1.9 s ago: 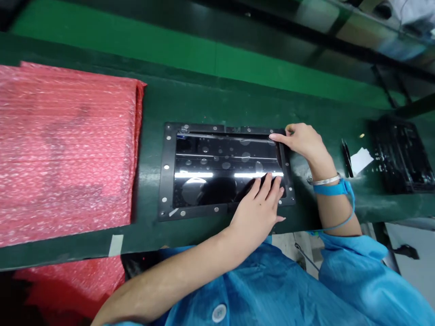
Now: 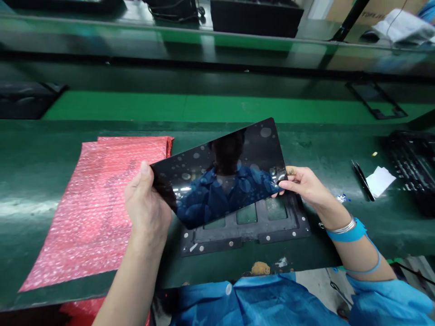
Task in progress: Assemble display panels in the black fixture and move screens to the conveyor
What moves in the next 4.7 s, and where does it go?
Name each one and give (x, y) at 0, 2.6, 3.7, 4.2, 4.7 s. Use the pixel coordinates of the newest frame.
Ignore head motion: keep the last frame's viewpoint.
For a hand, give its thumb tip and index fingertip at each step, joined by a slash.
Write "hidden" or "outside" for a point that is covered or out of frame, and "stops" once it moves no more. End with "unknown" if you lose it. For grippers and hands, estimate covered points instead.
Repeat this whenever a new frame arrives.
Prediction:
black glossy display panel: (219, 174) outside stops
thin black plastic frame: (376, 100) (376, 100) (376, 100) (328, 82) (314, 172)
right hand: (276, 187)/(277, 184) (293, 158)/(285, 157) (305, 110)/(308, 100) (295, 109)/(302, 104) (311, 184)/(303, 174)

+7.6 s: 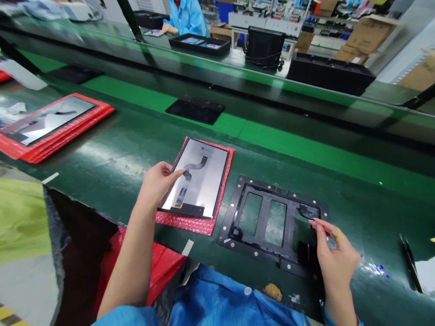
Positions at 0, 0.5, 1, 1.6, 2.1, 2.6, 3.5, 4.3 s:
black glossy display panel: (194, 178) (184, 179) (314, 207) (300, 231) (292, 229) (292, 228) (290, 226) (272, 217)
left hand: (190, 170)/(172, 174) (176, 192)/(162, 185) (234, 211)/(244, 179) (236, 210)/(243, 187) (245, 226)/(246, 190) (245, 226)/(251, 198) (247, 222)/(251, 204) (324, 295)/(324, 266)
right hand: (320, 226)/(314, 223) (303, 233)/(303, 221) (322, 235)/(312, 214) (330, 225)/(334, 222) (318, 222)/(324, 223) (314, 219)/(318, 217) (322, 215)/(332, 232) (316, 205)/(335, 214)

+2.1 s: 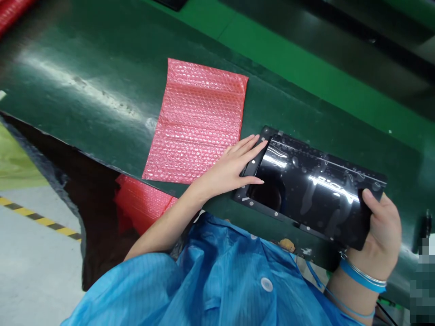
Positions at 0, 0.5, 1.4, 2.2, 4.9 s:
black glossy display panel: (316, 192) (316, 192) (310, 188) (273, 173) (269, 129)
left hand: (266, 185)/(268, 143) (264, 185)/(273, 154) (265, 180)/(272, 161) (330, 247)/(335, 225) unknown
right hand: (359, 190)/(358, 191) (355, 186)/(353, 184) (358, 182)/(360, 199) (341, 169)/(362, 181) (434, 164)/(360, 164)

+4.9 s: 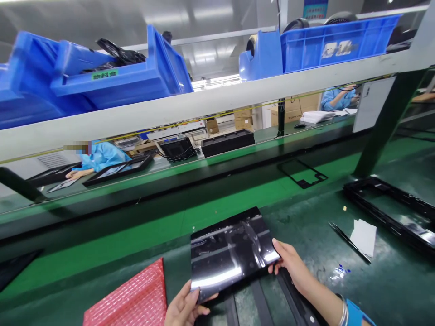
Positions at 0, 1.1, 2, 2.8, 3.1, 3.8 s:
black glossy display panel: (232, 254) (196, 213) stops
pink bubble wrap sheet: (133, 303) (123, 320) outside outside outside outside
thin black plastic frame: (302, 173) (302, 173) (302, 173) (250, 255) (260, 319) (262, 317)

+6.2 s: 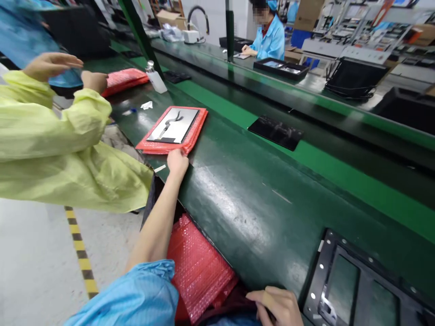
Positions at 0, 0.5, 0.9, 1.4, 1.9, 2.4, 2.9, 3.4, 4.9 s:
black glossy display panel: (174, 125) (223, 166) (263, 207) (262, 192) (280, 195) (303, 194) outside outside outside
stack of panels in pink bubble wrap: (174, 132) (222, 171) (251, 196) stops
left hand: (190, 151)/(186, 151) (247, 207)/(245, 212) (248, 246)/(246, 243) (256, 193)/(248, 170) (281, 184)/(272, 175) (304, 186)/(285, 173) (434, 298)/(395, 257) (349, 266)/(336, 235) (338, 286)/(351, 271)

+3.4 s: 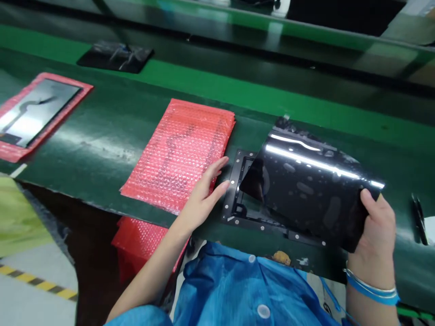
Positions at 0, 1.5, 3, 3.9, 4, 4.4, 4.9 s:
black glossy display panel: (311, 186) (296, 199) (274, 190) (293, 191) (288, 191) (287, 191) (280, 164)
left hand: (230, 180)/(230, 159) (244, 198)/(253, 182) (317, 248)/(326, 227) (296, 167)/(296, 157) (278, 156)/(279, 147) (263, 149)/(248, 164) (229, 138)/(228, 152)
right hand: (359, 189)/(358, 183) (324, 190)/(330, 187) (317, 172)/(340, 182) (354, 166)/(345, 187) (357, 168)/(344, 188) (352, 171)/(339, 183) (343, 180)/(327, 185)

